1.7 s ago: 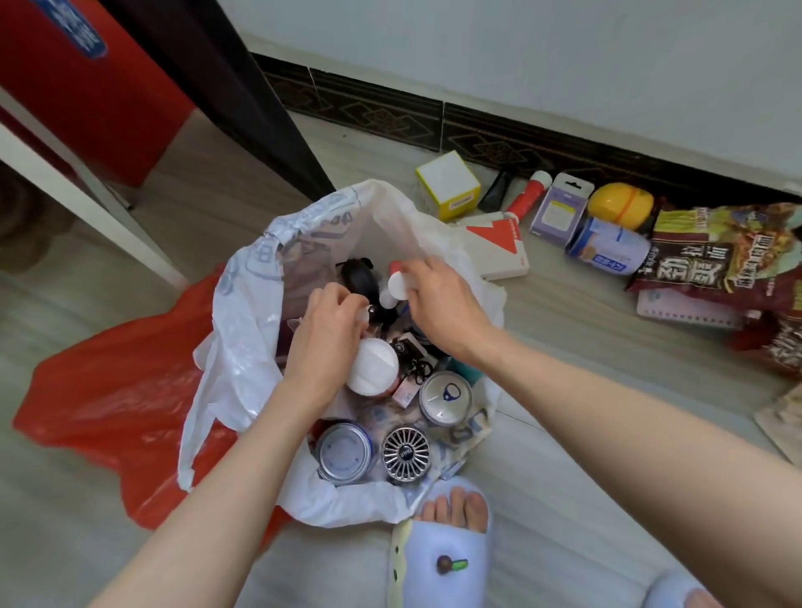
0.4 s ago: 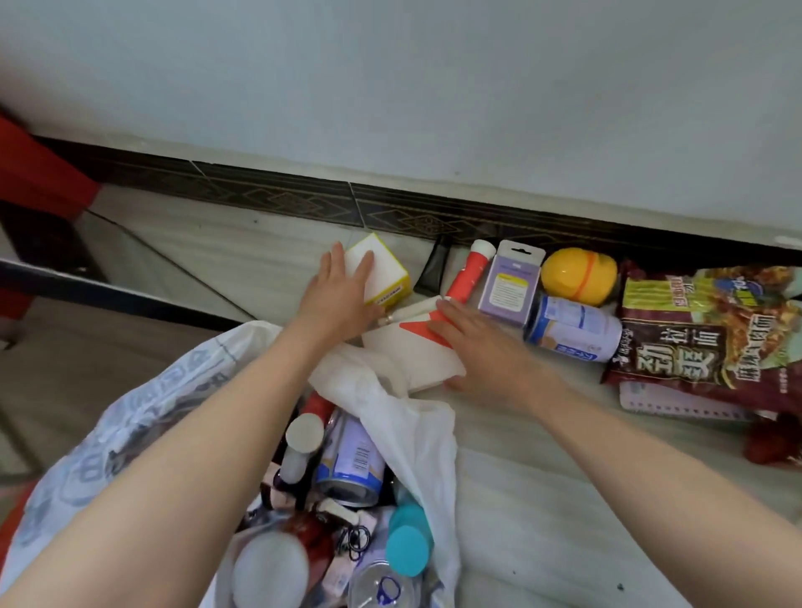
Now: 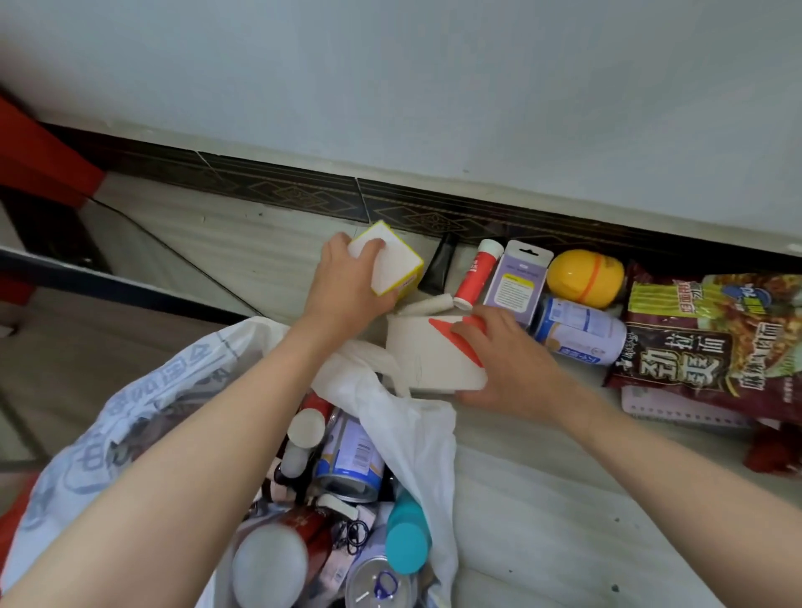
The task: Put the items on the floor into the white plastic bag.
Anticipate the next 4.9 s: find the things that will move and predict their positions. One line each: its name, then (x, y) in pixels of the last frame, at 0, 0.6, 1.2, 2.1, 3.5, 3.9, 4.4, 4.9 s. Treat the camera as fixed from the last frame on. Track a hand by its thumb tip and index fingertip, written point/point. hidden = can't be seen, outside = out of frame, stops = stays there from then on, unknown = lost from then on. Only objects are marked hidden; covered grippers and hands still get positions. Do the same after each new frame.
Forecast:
white plastic bag: (251, 483) (251, 483) (251, 483) (273, 522) (270, 487) stops
yellow and white box: (386, 262) (283, 435) (217, 460) (198, 440) stops
flat white box with red triangle: (435, 352) (443, 409) (310, 416) (174, 544) (158, 536) stops
slim white tube: (424, 306) (424, 306) (424, 306) (424, 306) (436, 310) (404, 284) (218, 446) (199, 497)
red tube with white cap: (477, 273) (477, 273) (477, 273) (477, 273) (475, 272) (447, 267) (388, 451) (276, 456)
left hand: (395, 289)/(377, 238) (271, 509)/(234, 411) (161, 516)/(164, 462) outside (411, 314)/(418, 295) (392, 295)/(385, 278) (215, 469)/(215, 437) (208, 503)/(191, 492)
right hand: (451, 393)/(449, 322) (447, 500)/(481, 402) (277, 509)/(329, 421) outside/(130, 594) (479, 297)/(454, 280) (447, 272)/(440, 244) (351, 433)/(355, 451) (219, 477)/(254, 445)

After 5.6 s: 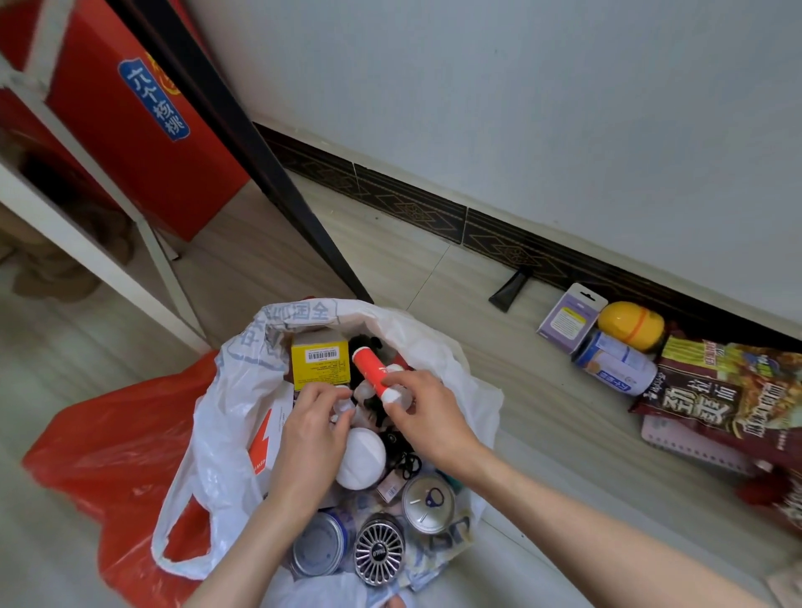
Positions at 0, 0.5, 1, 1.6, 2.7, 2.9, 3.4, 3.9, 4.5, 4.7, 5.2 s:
red tube with white cap: (377, 375) (371, 359) (371, 359) (371, 359) (371, 359) (371, 359) hidden hidden hidden hidden hidden
black tube: (509, 290) (509, 290) (517, 283) (502, 304) (281, 405) (271, 435) hidden hidden hidden hidden hidden
purple retail package: (571, 316) (571, 316) (561, 316) (537, 345) (339, 386) (313, 397) (299, 400) stops
lavender and blue can: (615, 364) (615, 364) (615, 364) (615, 364) (615, 364) (615, 364) (615, 364) (615, 364) (594, 386) (569, 392) (359, 428)
maroon instant noodle packet: (724, 391) (724, 391) (724, 391) (724, 391) (724, 391) (724, 391) (724, 391) (724, 391) (709, 383) (710, 394) (539, 442)
left hand: (346, 409)/(350, 393) (483, 325)/(481, 296) (509, 315)/(520, 282) (489, 311)/(490, 294) (277, 424)/(267, 406) (275, 437)/(277, 408) (394, 446)/(386, 378) (583, 415)/(601, 368) (589, 401)/(577, 364) (567, 410)/(547, 377) (375, 460)/(341, 427)
right hand: (389, 396)/(378, 372) (523, 339)/(528, 311) (541, 337)/(562, 301) (520, 350)/(551, 330) (310, 412)/(336, 381) (311, 420)/(320, 398) (483, 414)/(486, 350) (782, 425)/(801, 390) (757, 375)/(772, 362) (734, 374)/(732, 359) (550, 379)/(547, 371)

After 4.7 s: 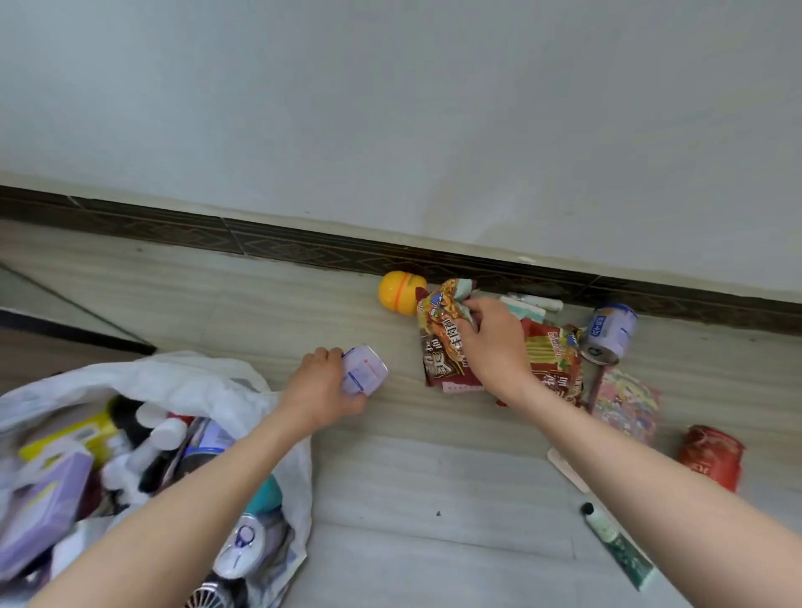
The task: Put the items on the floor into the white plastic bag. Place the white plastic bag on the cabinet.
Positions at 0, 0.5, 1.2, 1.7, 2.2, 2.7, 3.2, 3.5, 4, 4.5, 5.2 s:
white plastic bag: (150, 483) (150, 483) (150, 483) (150, 483) (178, 513) (156, 507) (156, 516) (129, 527) outside hidden hidden
lavender and blue can: (358, 372) (61, 534) outside outside outside outside outside outside hidden hidden hidden
maroon instant noodle packet: (449, 336) (108, 570) outside outside stops
left hand: (360, 390)/(340, 365) (96, 558)/(58, 535) (19, 523)/outside outside outside outside outside outside unknown
right hand: (458, 314)/(459, 300) (217, 407)/(223, 396) (171, 456)/(185, 428) (230, 391)/(244, 401) (265, 407)/(267, 422) (182, 437)/(196, 451) (119, 465)/(143, 473) (85, 472)/(100, 475) unknown

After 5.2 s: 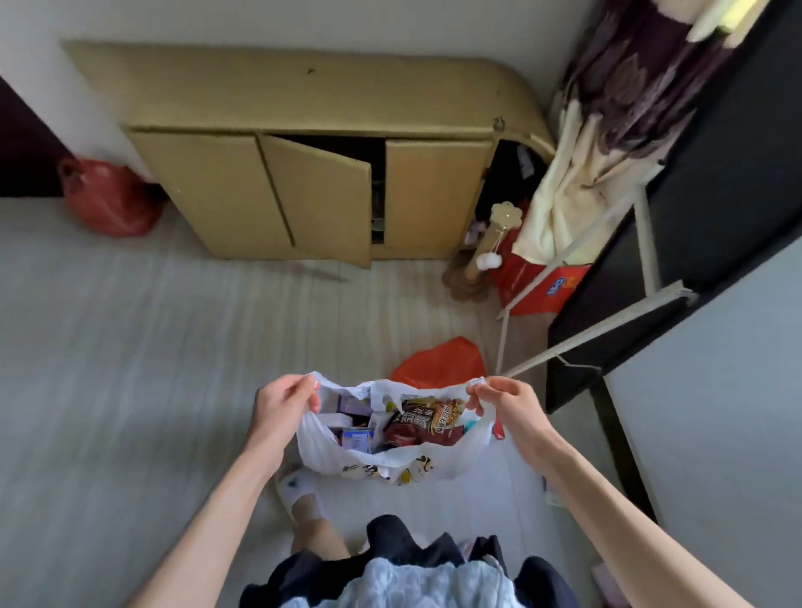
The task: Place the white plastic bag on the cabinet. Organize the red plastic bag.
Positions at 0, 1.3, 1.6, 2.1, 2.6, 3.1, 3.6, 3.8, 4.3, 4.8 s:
white plastic bag: (395, 430) outside outside outside outside outside outside outside hidden hidden
left hand: (311, 377)/(318, 401) outside outside outside outside outside outside outside (298, 167)/(348, 166) (447, 341)/(494, 336)
right hand: (473, 387)/(466, 407) outside outside outside outside outside outside (280, 7)/outside (315, 219)/(371, 242) (458, 418)/(518, 463)

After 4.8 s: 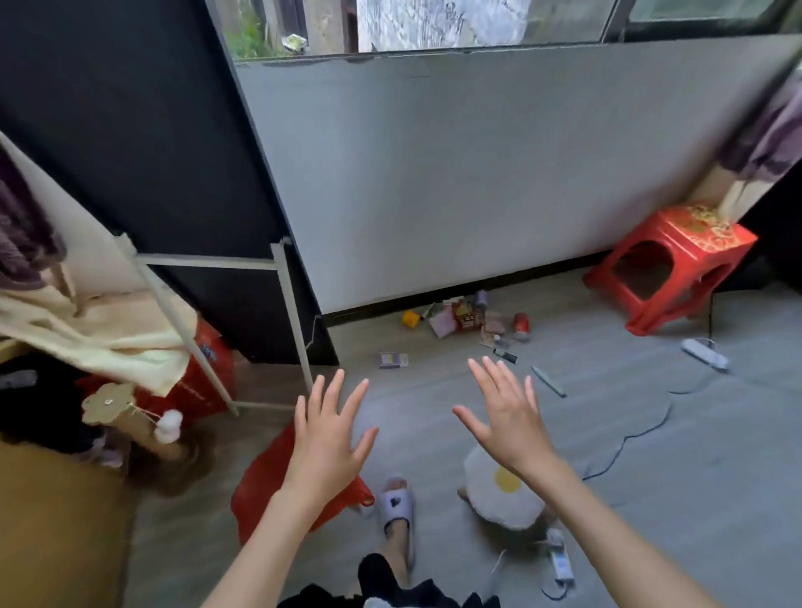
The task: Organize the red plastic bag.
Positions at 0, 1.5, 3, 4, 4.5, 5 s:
red plastic bag: (276, 489) (276, 489) (387, 369) (446, 344) (427, 356) (424, 365)
left hand: (373, 425)/(362, 379) (407, 395)/(389, 385) (400, 338)/(399, 341) (442, 328)/(437, 322) (415, 324)/(417, 327) (434, 324)/(430, 319)
right hand: (453, 400)/(471, 353) (414, 347)/(407, 343) (417, 354)/(408, 343) (426, 314)/(430, 319) (426, 332)/(422, 321) (432, 321)/(432, 325)

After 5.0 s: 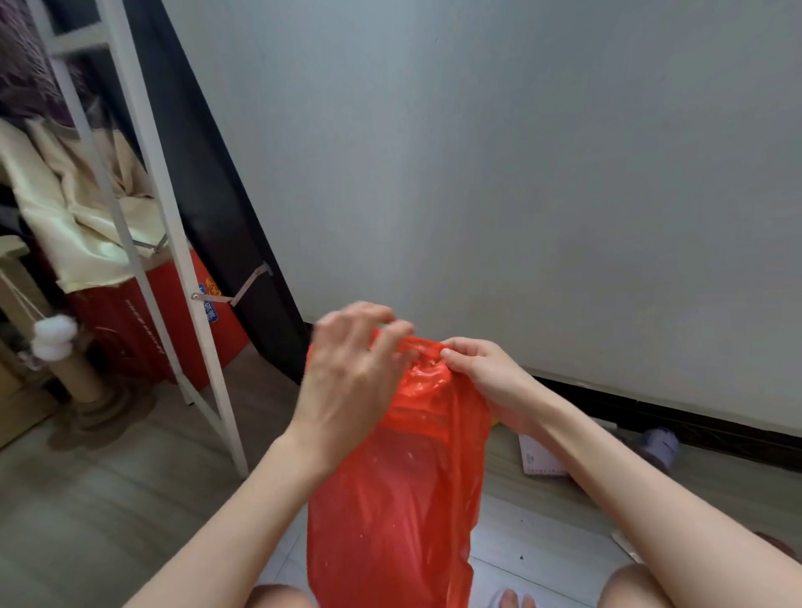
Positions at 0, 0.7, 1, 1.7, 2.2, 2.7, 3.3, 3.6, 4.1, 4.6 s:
red plastic bag: (399, 476) (425, 448) (438, 417) (453, 448) (412, 412) (408, 432) (362, 449) (364, 451) (383, 443) (392, 445)
left hand: (411, 344)/(405, 323) (383, 333)/(382, 339) (359, 342)/(365, 348) (409, 361)/(402, 362) (378, 341)/(385, 349) (429, 372)/(434, 343) (371, 345)/(364, 347) (388, 345)/(382, 346) (312, 333)/(317, 336) (306, 357)/(320, 347)
right hand: (434, 353)/(420, 359) (410, 365)/(436, 333) (467, 327)/(457, 335) (459, 318)/(458, 323) (448, 354)/(442, 348) (441, 350)/(425, 349) (473, 327)/(477, 325) (426, 339)/(448, 361) (493, 341)/(485, 344) (515, 356)/(503, 353)

